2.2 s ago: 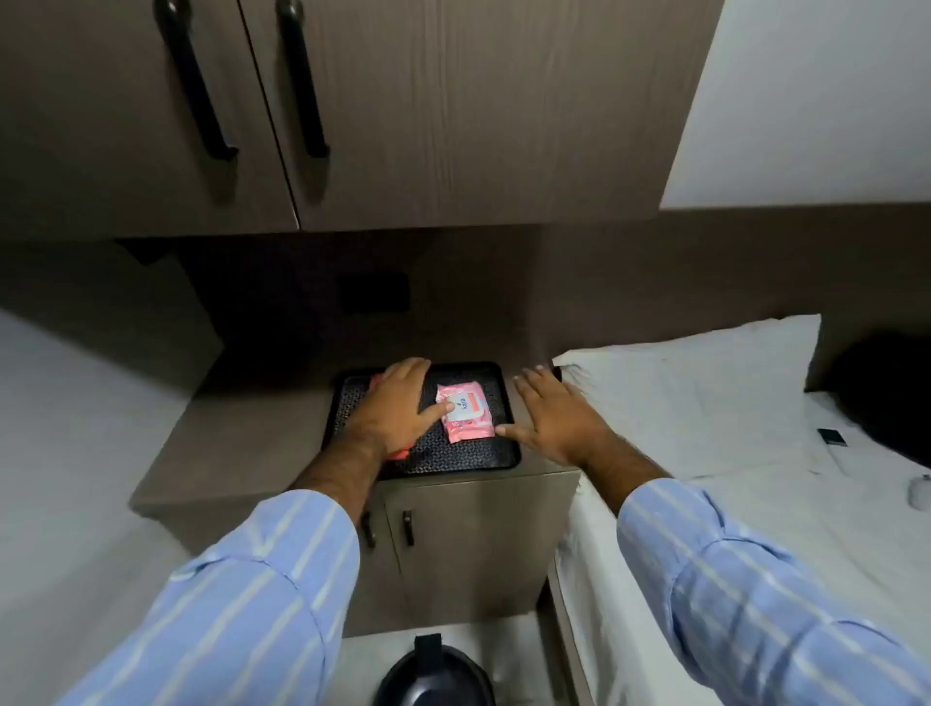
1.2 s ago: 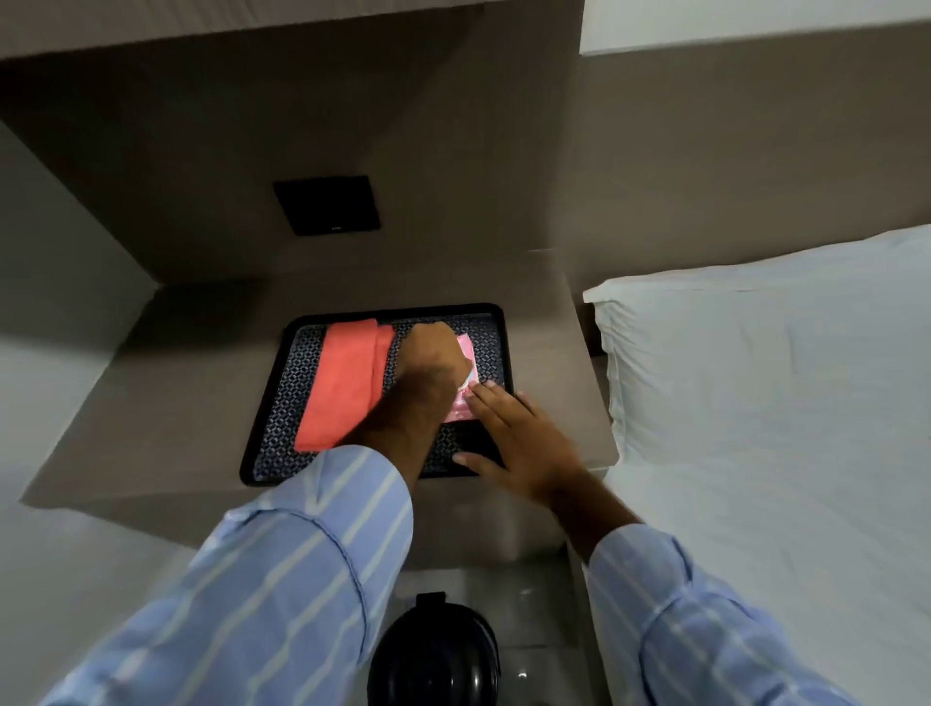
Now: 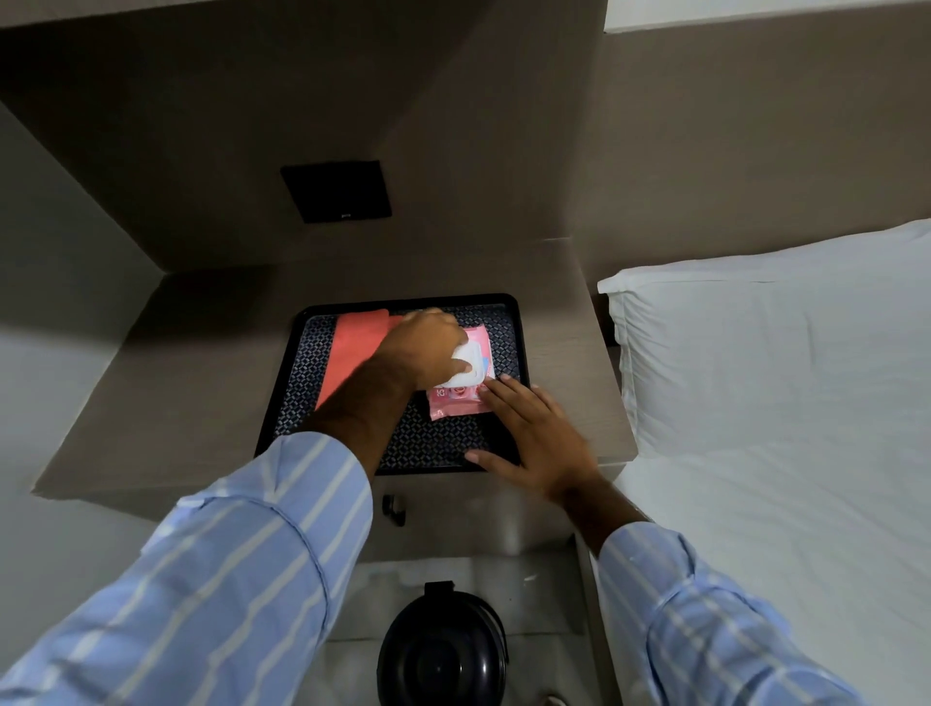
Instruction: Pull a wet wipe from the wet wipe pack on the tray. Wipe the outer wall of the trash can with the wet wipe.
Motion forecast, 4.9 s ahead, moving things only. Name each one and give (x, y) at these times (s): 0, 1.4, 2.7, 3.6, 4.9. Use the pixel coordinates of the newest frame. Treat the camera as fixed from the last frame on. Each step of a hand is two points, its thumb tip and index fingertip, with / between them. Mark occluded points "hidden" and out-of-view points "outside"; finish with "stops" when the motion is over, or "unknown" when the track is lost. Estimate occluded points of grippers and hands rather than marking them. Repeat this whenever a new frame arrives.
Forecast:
white wet wipe: (465, 365) (452, 410) (484, 630) (533, 691) (483, 661)
black pedal trash can: (442, 651) (442, 651) (442, 651) (449, 673) (443, 701)
left hand: (468, 364)/(461, 339) (462, 390)/(459, 370) (477, 625)/(473, 612) (504, 640)/(495, 626) (458, 660)/(448, 666)
right hand: (474, 447)/(486, 385) (480, 433)/(496, 370) (489, 639)/(489, 626) (533, 695)/(536, 692) (488, 674)/(485, 667)

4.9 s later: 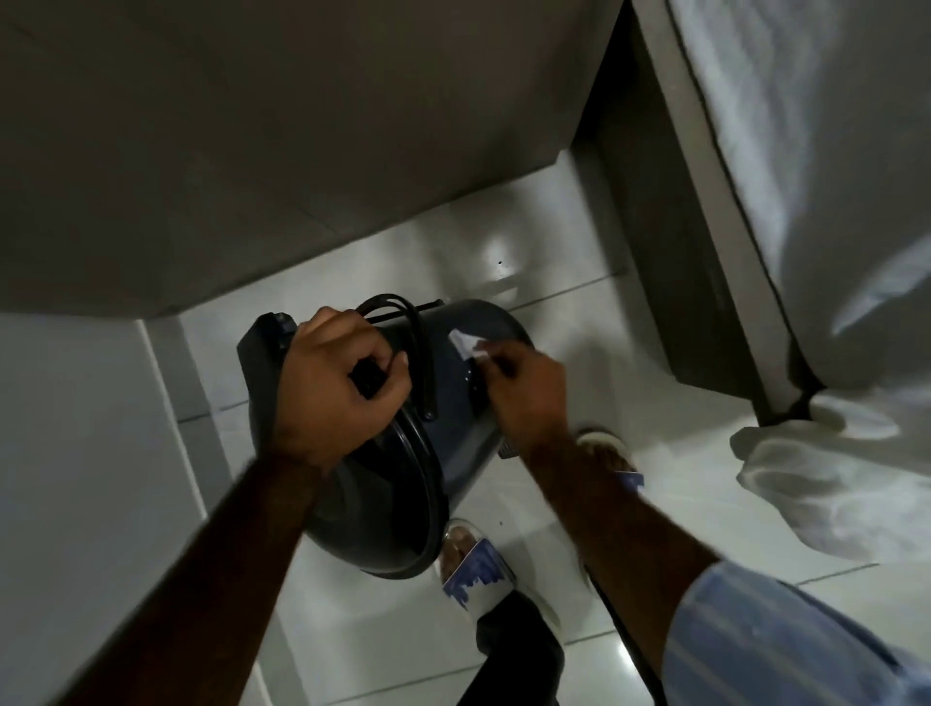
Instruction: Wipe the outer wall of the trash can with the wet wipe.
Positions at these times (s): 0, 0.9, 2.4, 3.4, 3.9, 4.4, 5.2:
white wet wipe: (467, 345) (482, 375) (402, 397) (444, 301) (465, 377) (552, 380) (632, 344)
black pedal trash can: (393, 434) (386, 433) (374, 429) (385, 432) (389, 424) (405, 408) (429, 409)
left hand: (400, 352)/(383, 371) (385, 348)/(375, 363) (323, 337)/(321, 352) (366, 330)/(364, 342) (370, 319)/(364, 332) (475, 305)/(457, 319) (574, 301)/(548, 289)
right hand: (482, 362)/(475, 353) (494, 399)/(490, 375) (438, 410)/(426, 386) (443, 306)/(442, 309) (476, 407)/(471, 378) (557, 385)/(550, 393) (648, 344)/(640, 327)

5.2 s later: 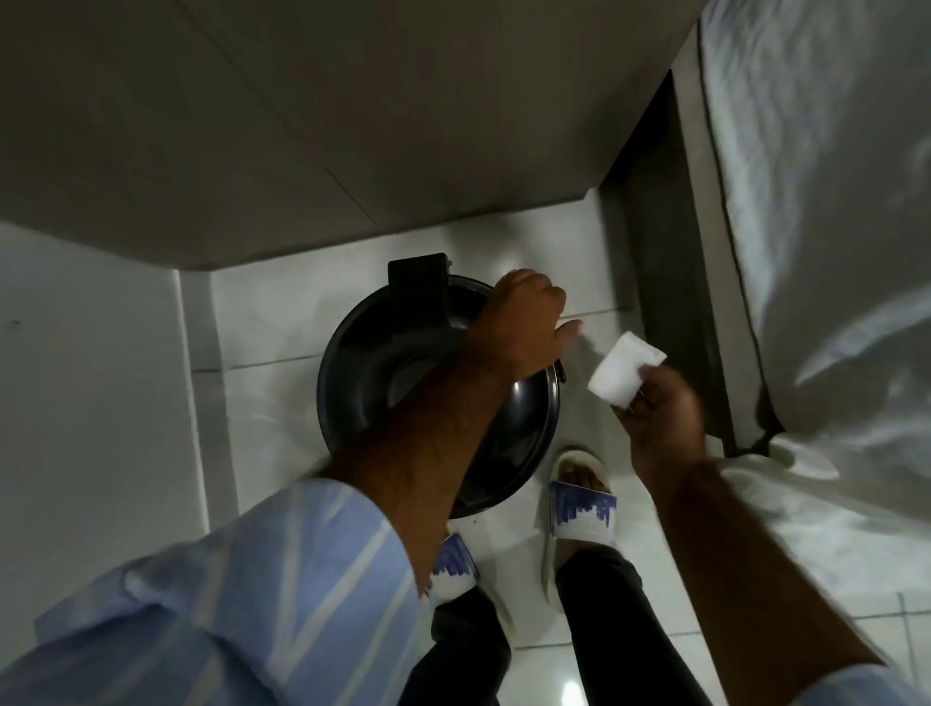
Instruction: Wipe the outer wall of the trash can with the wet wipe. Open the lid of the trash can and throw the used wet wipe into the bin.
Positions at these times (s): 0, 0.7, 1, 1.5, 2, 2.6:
white wet wipe: (626, 368) (471, 441) (458, 469) (443, 544) (373, 576) (403, 576)
black pedal trash can: (436, 393) (424, 416) stops
left hand: (582, 319)/(561, 306) (449, 439)/(453, 404) (442, 507)/(445, 441) (421, 582)/(413, 539) (366, 611)/(351, 575) (407, 623)/(406, 597)
right hand: (639, 369)/(635, 355) (498, 454)/(488, 420) (493, 466)/(477, 449) (536, 543)/(502, 533) (571, 573)/(550, 554) (547, 588)/(539, 577)

